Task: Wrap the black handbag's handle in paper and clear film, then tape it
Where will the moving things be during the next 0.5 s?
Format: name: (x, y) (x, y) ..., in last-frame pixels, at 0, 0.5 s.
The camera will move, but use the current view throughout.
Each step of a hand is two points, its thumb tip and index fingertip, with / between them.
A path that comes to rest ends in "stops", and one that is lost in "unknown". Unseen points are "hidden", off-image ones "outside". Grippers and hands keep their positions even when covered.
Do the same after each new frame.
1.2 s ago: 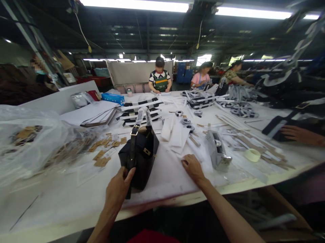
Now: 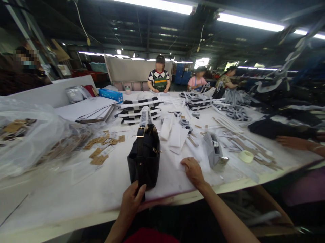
right hand: (186, 164)/(182, 165) (192, 170)/(187, 170)

